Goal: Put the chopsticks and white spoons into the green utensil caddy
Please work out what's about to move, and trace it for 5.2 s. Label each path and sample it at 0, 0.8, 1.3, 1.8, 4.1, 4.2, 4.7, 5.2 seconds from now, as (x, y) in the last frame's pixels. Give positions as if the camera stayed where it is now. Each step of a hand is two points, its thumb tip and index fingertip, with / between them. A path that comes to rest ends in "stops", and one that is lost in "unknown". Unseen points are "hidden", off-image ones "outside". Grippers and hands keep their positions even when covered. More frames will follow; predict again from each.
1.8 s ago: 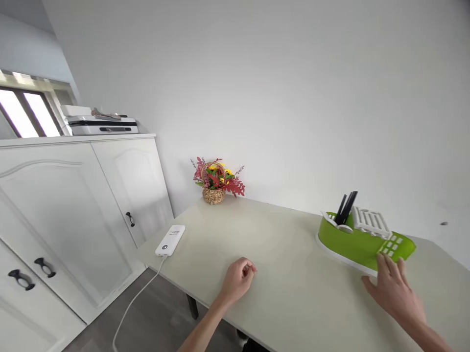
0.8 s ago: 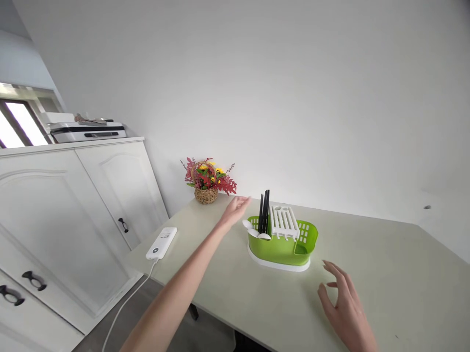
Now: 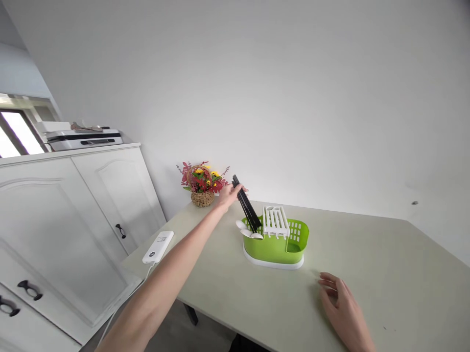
bundle of black chopsticks: (248, 206) (193, 251) (194, 255) stops
bunch of white spoons: (248, 231) (248, 231) (248, 231) (248, 231) (214, 244) (215, 251) (220, 255) (219, 254)
left hand: (243, 183)/(243, 188) (209, 230)/(204, 229) (215, 235)/(212, 233) (221, 223)/(218, 224) (228, 224)/(217, 233) (233, 232)/(220, 238) (236, 235)/(226, 241) (233, 227)/(230, 231)

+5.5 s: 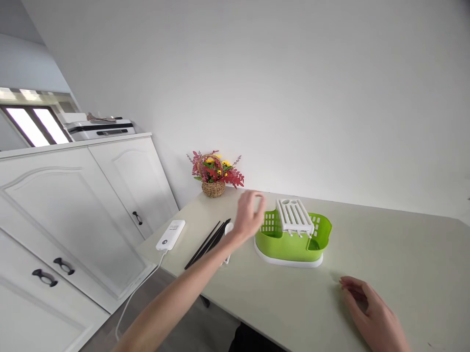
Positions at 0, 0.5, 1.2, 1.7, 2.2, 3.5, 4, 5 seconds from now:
green utensil caddy: (291, 237) (282, 223) (239, 203) stops
left hand: (265, 201)/(266, 200) (294, 216)/(296, 204) (234, 194)/(235, 185) (264, 282)/(264, 289) (262, 280)/(262, 288) (223, 257)/(223, 258) (206, 246)/(202, 244) (203, 244)/(201, 246)

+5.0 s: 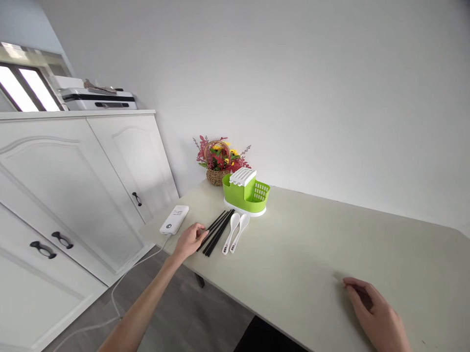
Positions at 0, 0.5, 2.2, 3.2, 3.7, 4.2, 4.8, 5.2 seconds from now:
bundle of black chopsticks: (217, 232) (216, 233) (218, 224) (279, 245) (287, 248) (291, 250) (288, 255) (284, 261)
left hand: (207, 231)/(204, 232) (209, 228)/(206, 231) (212, 233)/(213, 224) (274, 257)/(270, 252) (275, 270)/(282, 254) (281, 277)/(287, 266) (285, 267)/(281, 258) (236, 239)/(230, 233)

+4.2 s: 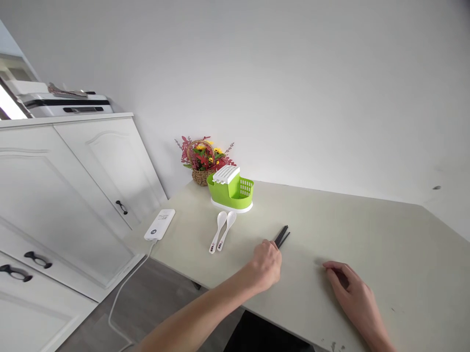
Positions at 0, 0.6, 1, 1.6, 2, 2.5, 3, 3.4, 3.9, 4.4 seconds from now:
bundle of black chopsticks: (277, 243) (274, 249) (270, 254) stops
bunch of white spoons: (222, 230) (222, 230) (224, 228) (224, 226) (223, 227) (222, 226) (266, 230) (309, 250) (320, 252) (322, 254)
left hand: (268, 271)/(274, 260) (271, 261)/(268, 253) (223, 239)/(217, 234) (224, 234)/(219, 234) (222, 234)/(220, 234) (219, 233)/(221, 234) (260, 243)/(262, 238) (298, 267)/(304, 264) (306, 274)/(313, 265) (308, 272)/(315, 265)
right hand: (330, 271)/(326, 269) (330, 272)/(327, 269) (330, 273)/(327, 269) (329, 273)/(328, 271) (329, 273)/(328, 271) (330, 274)/(328, 271) (328, 270)/(325, 268) (332, 266)/(326, 262) (330, 266)/(328, 241) (331, 265)/(327, 241)

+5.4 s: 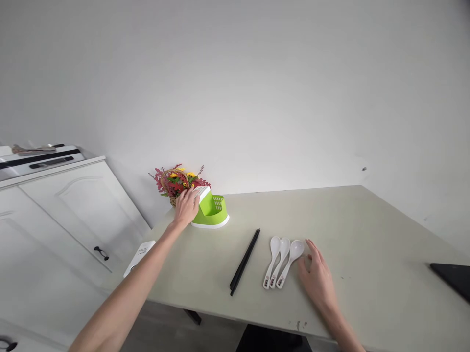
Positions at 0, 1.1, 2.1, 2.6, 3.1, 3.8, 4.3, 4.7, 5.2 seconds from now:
green utensil caddy: (207, 209) (271, 207) (269, 211) stops
pair of black chopsticks: hidden hidden (241, 250) (238, 247) (239, 240) (214, 232) (201, 247) (193, 251) (196, 253)
left hand: (198, 197)/(199, 190) (275, 192)/(273, 189) (242, 259)/(240, 264) (239, 257)/(238, 265) (239, 254)/(236, 264) (219, 255)/(220, 261) (217, 265)/(220, 272) (218, 268)/(223, 269) (223, 271)/(226, 276)
right hand: (301, 255)/(305, 240) (301, 255)/(306, 243) (304, 258)/(309, 248) (304, 260)/(310, 251) (304, 258)/(311, 251) (214, 228)/(217, 235) (201, 241)/(208, 256) (202, 237)/(204, 247) (210, 237)/(212, 251)

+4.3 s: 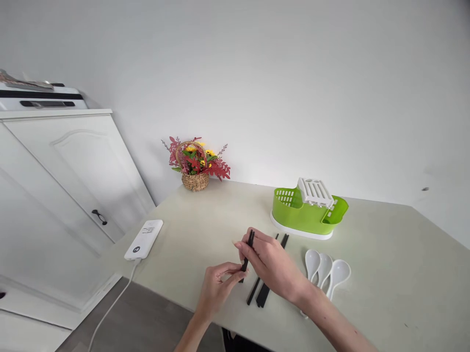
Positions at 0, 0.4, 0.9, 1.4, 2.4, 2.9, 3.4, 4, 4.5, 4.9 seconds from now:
pair of black chopsticks: (247, 255) (243, 264) (250, 270) (302, 170) (293, 185) (303, 189) stops
pair of black chopsticks: (258, 282) (258, 282) (258, 282) (258, 282) (258, 282) (258, 282) (258, 282) (258, 282) (266, 270) (266, 267)
left hand: (245, 270)/(247, 278) (246, 274)/(250, 274) (251, 278)/(252, 283) (244, 270)/(248, 282) (245, 268)/(247, 283) (246, 268)/(247, 282) (245, 267)/(247, 282) (252, 275)/(251, 278) (263, 282)/(253, 277) (255, 279)/(250, 277)
right hand: (238, 241)/(244, 263) (246, 239)/(245, 252) (260, 242)/(258, 261) (318, 143)/(312, 163) (290, 171)/(297, 173) unknown

